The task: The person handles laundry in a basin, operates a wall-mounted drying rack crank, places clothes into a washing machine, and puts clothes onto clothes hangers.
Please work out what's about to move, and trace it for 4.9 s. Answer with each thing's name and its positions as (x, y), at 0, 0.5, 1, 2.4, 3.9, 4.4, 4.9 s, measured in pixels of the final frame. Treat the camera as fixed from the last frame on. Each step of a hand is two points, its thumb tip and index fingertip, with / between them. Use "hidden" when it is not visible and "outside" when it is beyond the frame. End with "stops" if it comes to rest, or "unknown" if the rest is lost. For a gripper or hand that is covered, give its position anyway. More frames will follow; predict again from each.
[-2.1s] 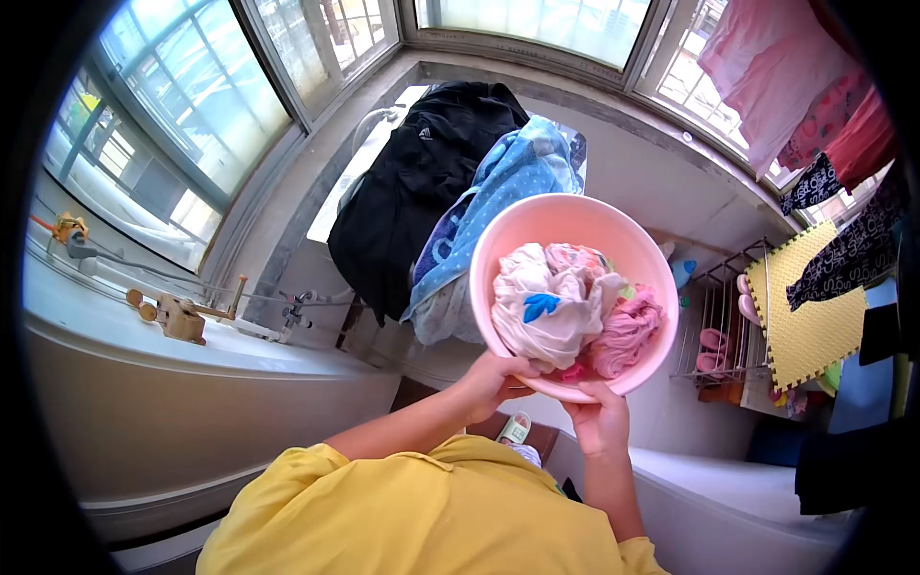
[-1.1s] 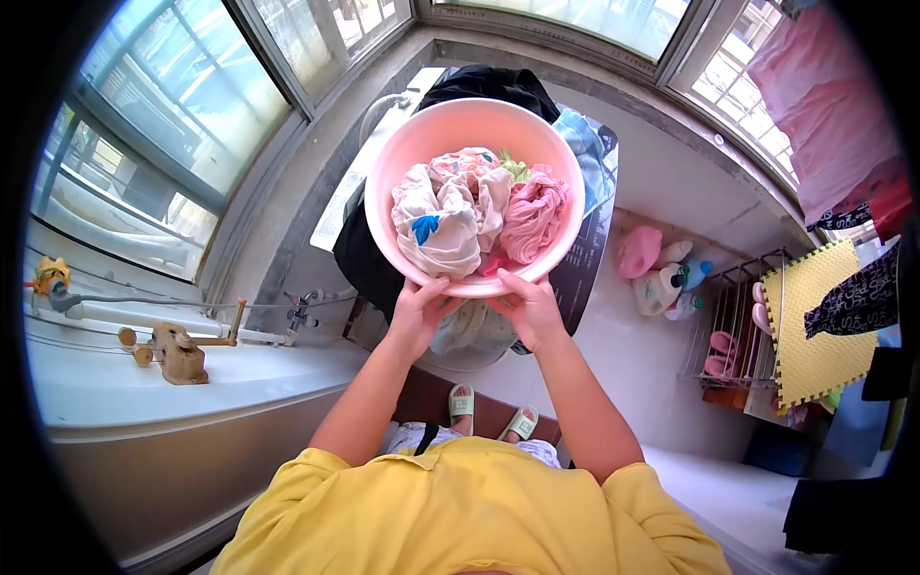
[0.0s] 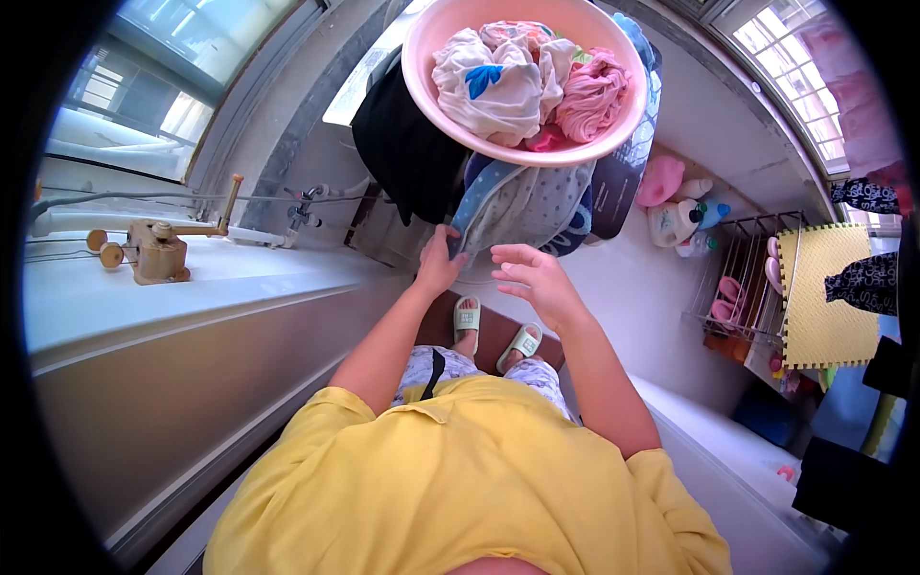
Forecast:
light blue dotted towel: (517, 204) (546, 285) (561, 283) (562, 251) (541, 259) (562, 258) (518, 254)
left hand: (464, 246)/(452, 223) (504, 302)/(513, 274) (534, 285)/(557, 279) (555, 228)/(564, 212) (517, 288)/(520, 266) (587, 334)/(596, 305) (490, 263)/(514, 239)
right hand: (505, 260)/(496, 245) (529, 246)/(547, 230) (575, 223)/(541, 216) (554, 227)/(527, 227) (524, 226)/(516, 225) (521, 267)/(522, 259) (552, 246)/(527, 235)

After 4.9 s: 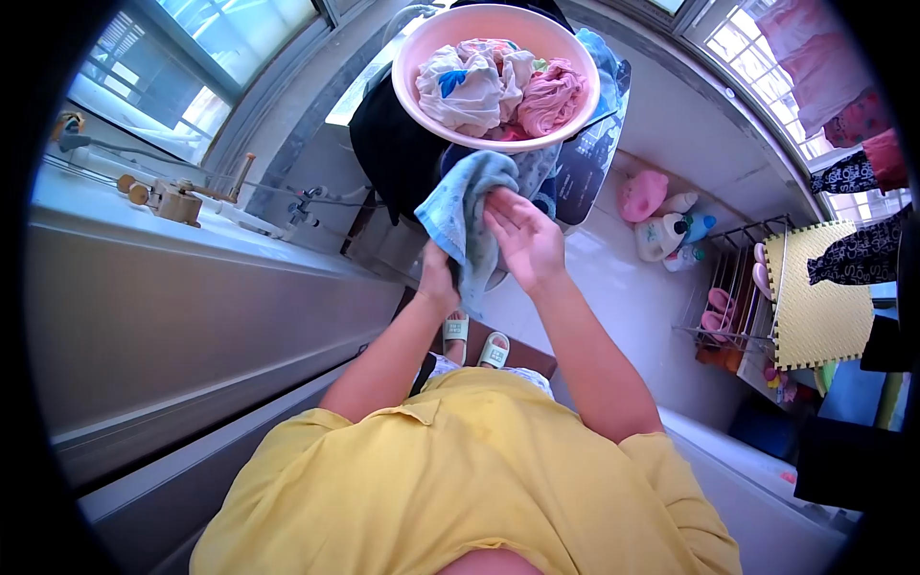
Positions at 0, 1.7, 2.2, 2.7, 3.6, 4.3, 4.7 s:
light blue dotted towel: (471, 204) (498, 227) (433, 229) (434, 236) (411, 168) stops
gold drying rack crank handle: (223, 194) (223, 194) (223, 194) (223, 194) (217, 196) (170, 175) (173, 188)
left hand: (452, 219)/(476, 205) (447, 158)/(464, 167) (436, 174)/(424, 162) (396, 269)/(389, 254) (234, 184)/(252, 174) (151, 128)/(169, 112) (166, 134)/(187, 111)
right hand: (507, 206)/(487, 200) (498, 200)/(475, 194) (444, 235)/(438, 236) (466, 281)/(487, 271) (246, 178)/(245, 176) (157, 149)/(170, 140) (176, 175)/(194, 161)

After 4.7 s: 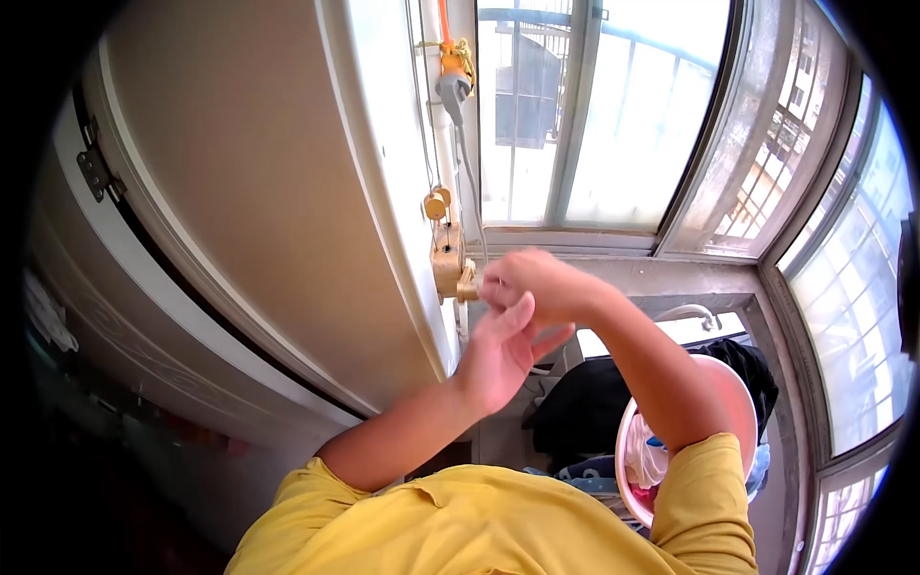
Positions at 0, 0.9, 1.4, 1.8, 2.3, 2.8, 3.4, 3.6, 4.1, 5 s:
gold drying rack crank handle: (469, 286) (471, 268) (465, 234) (461, 234) (466, 313) (470, 289) (466, 231) (462, 218) (467, 306) (471, 265)
left hand: (519, 288)/(545, 279) (503, 250)/(506, 253) (522, 206)/(517, 201) (521, 225)/(524, 218) (508, 330)/(533, 328) (506, 282)/(513, 288) (509, 200)/(509, 206) (518, 195)/(526, 205) (523, 320)/(547, 320) (506, 248)/(510, 253)
right hand: (483, 293)/(501, 297) (484, 257)/(489, 260) (485, 206)/(491, 214) (479, 213)/(487, 223) (491, 337)/(502, 340) (484, 295)/(496, 303) (482, 205)/(493, 205) (480, 194)/(496, 200) (492, 331)/(506, 330) (485, 257)/(489, 259)

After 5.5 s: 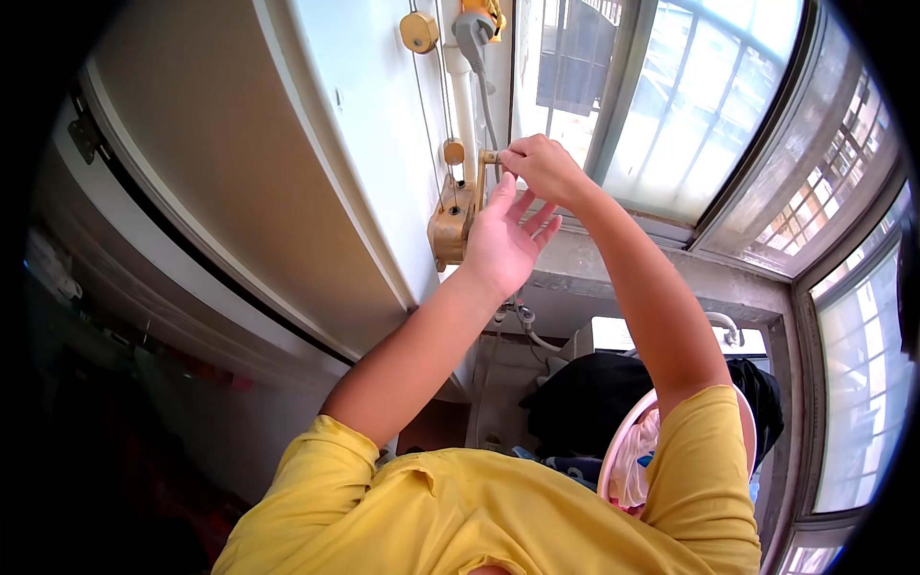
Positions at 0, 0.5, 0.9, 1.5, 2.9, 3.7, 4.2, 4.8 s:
gold drying rack crank handle: (483, 175) (463, 248) (474, 285) (485, 237) (465, 277) (487, 244) (484, 196) (470, 199)
left hand: (508, 170)/(525, 170) (496, 227)/(547, 234) (526, 301)/(536, 300) (530, 217)/(528, 223) (515, 304)/(535, 298) (521, 229)/(524, 236) (521, 170)/(531, 171) (513, 194)/(537, 188)
right hand: (505, 152)/(514, 165) (489, 256)/(507, 261) (499, 318)/(500, 317) (500, 231)/(503, 233) (486, 301)/(501, 303) (499, 241)/(508, 245) (504, 168)/(519, 180) (494, 188)/(517, 201)

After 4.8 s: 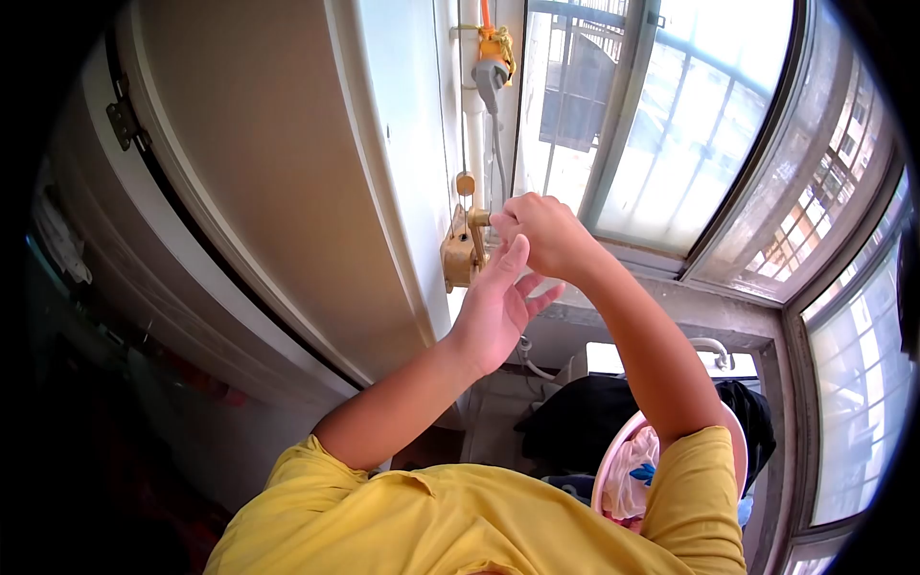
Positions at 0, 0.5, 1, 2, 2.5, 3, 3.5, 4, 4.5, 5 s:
gold drying rack crank handle: (477, 233) (471, 302) (480, 301) (484, 223) (472, 245) (469, 301) (478, 303) (487, 270) (484, 227) (478, 221)
left hand: (516, 231)/(537, 225) (494, 328)/(532, 329) (509, 315)/(521, 317) (519, 206)/(528, 207) (519, 246)/(534, 232) (512, 331)/(533, 320) (507, 317)/(525, 322) (517, 257)/(525, 268) (524, 208)/(527, 204) (516, 228)/(526, 220)
right hand: (499, 223)/(519, 236) (488, 323)/(508, 333) (495, 322)/(510, 331) (503, 199)/(522, 209) (491, 238)/(518, 249) (482, 321)/(508, 329) (495, 332)/(503, 337) (499, 270)/(514, 278) (502, 199)/(519, 213) (494, 207)/(515, 223)

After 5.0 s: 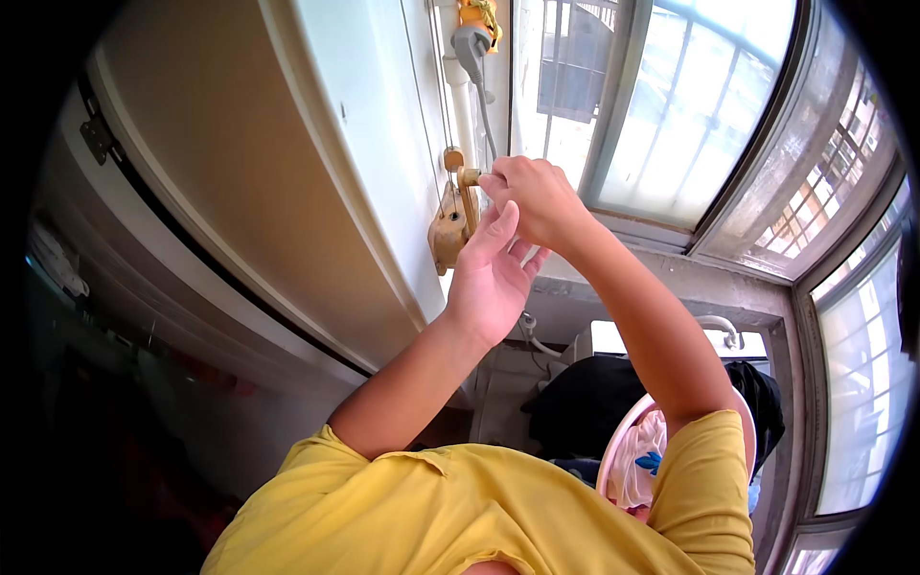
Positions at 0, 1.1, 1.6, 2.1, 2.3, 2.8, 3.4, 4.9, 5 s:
gold drying rack crank handle: (467, 194) (473, 284) (485, 249) (481, 210) (481, 200) (471, 197) (457, 267) (480, 225) (480, 221)
left hand: (505, 199)/(517, 190) (504, 319)/(512, 316) (516, 254)/(514, 245) (519, 201)/(519, 189) (515, 195)/(522, 186) (516, 188)/(535, 175) (485, 287)/(520, 281) (516, 222)/(520, 219) (517, 216)/(521, 211)
right hand: (484, 178)/(507, 194) (490, 312)/(502, 318) (499, 250)/(506, 253) (506, 187)/(514, 195) (505, 169)/(516, 178) (492, 168)/(514, 182) (479, 285)/(505, 287) (498, 213)/(515, 221) (499, 207)/(515, 214)

